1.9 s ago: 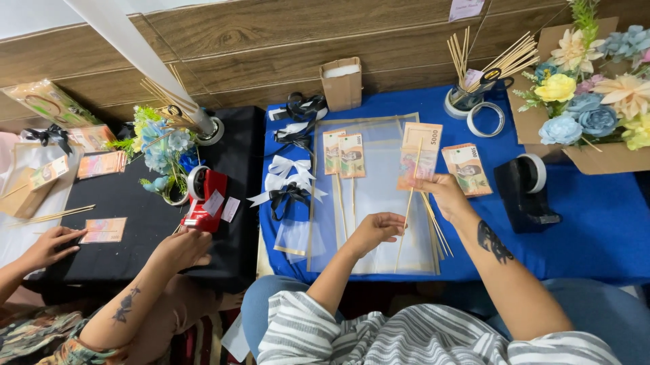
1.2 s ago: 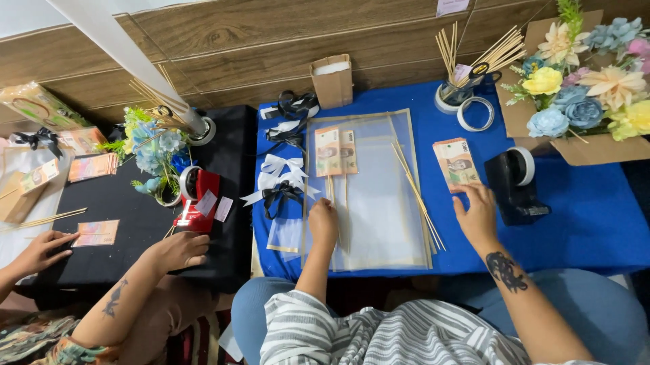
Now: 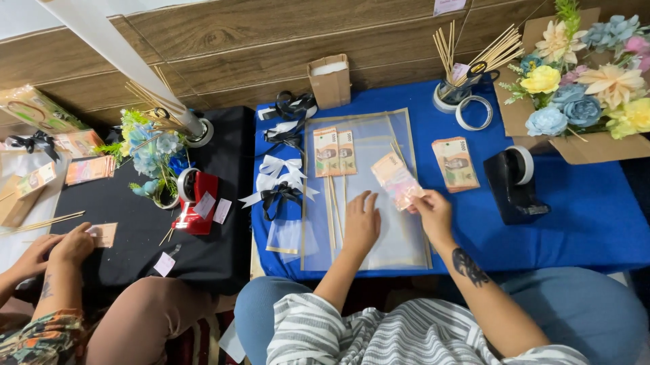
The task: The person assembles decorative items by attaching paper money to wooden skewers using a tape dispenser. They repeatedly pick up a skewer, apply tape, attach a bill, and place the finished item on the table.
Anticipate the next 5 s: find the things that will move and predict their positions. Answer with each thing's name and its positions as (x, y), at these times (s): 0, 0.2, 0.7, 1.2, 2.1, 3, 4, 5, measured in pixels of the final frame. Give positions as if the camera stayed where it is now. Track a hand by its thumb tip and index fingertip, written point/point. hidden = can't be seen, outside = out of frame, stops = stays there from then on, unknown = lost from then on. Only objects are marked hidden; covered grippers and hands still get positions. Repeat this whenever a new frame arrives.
orange banknote: (397, 181) (390, 188) (384, 183) stops
wooden skewer: hidden hidden (426, 180) (406, 232) (399, 226) (381, 226) (392, 224) (392, 226)
left hand: (376, 211)/(376, 194) (395, 226)/(396, 208) (388, 219)/(385, 204) (388, 220)/(384, 202) (397, 209)/(389, 186) (372, 218)/(377, 217) (383, 216)/(386, 212) (390, 219)/(386, 214)
right hand: (413, 199)/(416, 194) (413, 202)/(417, 197) (444, 212)/(445, 213) (411, 247)/(410, 247) (555, 196)/(564, 190) (543, 216)/(549, 218) (495, 225)/(491, 224) (382, 168)/(384, 171)

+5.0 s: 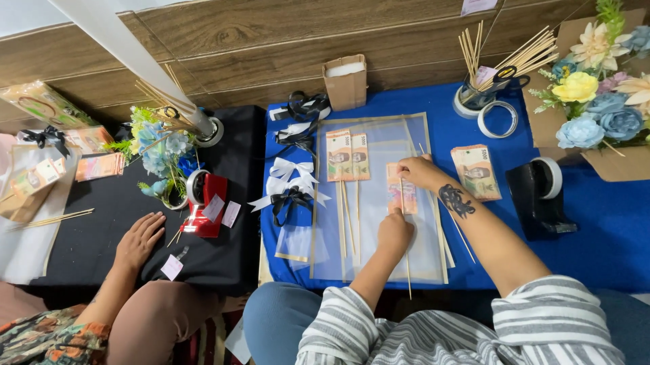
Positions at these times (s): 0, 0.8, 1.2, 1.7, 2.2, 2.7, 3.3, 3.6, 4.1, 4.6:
right hand: (397, 173)/(399, 176) (397, 173)/(403, 177) (400, 170)/(403, 176) (578, 198)/(581, 204) (565, 217)/(563, 217) (568, 218)/(565, 218) (571, 233)/(572, 231) (566, 233)/(571, 232) (441, 210)/(441, 206) (405, 196)/(404, 198)

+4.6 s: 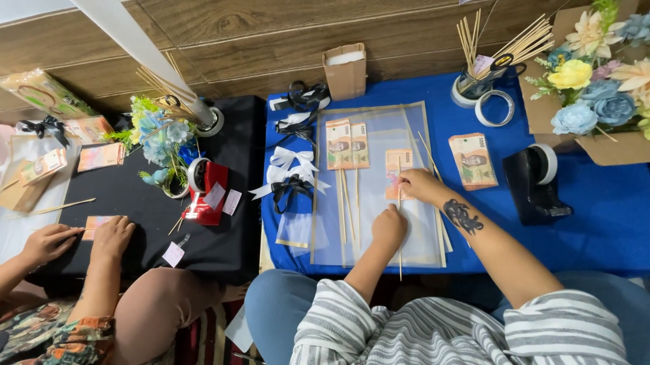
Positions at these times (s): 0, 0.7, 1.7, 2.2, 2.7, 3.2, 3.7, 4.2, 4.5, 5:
orange banknote: (399, 174) (400, 175) (396, 168) (348, 146) (336, 146) stops
wooden skewer: (400, 217) (399, 218) (395, 211) (347, 191) (339, 191) stops
orange banknote: (473, 161) (473, 161) (473, 161) (473, 161) (473, 161) (469, 159) (466, 160) (404, 183) (399, 185) (405, 188)
left hand: (397, 219)/(393, 216) (395, 220)/(393, 217) (389, 225)/(386, 223) (359, 197)/(357, 198) (336, 197)/(336, 200) (338, 198)/(335, 200) (343, 191)/(338, 186) (400, 217)/(409, 199) (395, 212)/(401, 197) (350, 151)/(354, 143)
right hand: (399, 184)/(398, 187) (396, 187)/(397, 185) (437, 186)/(438, 181) (478, 217)/(478, 215) (477, 215)/(478, 214) (479, 189)/(475, 177) (481, 178)/(479, 177) (407, 204)/(410, 198) (424, 205)/(432, 199) (347, 267)/(344, 256)

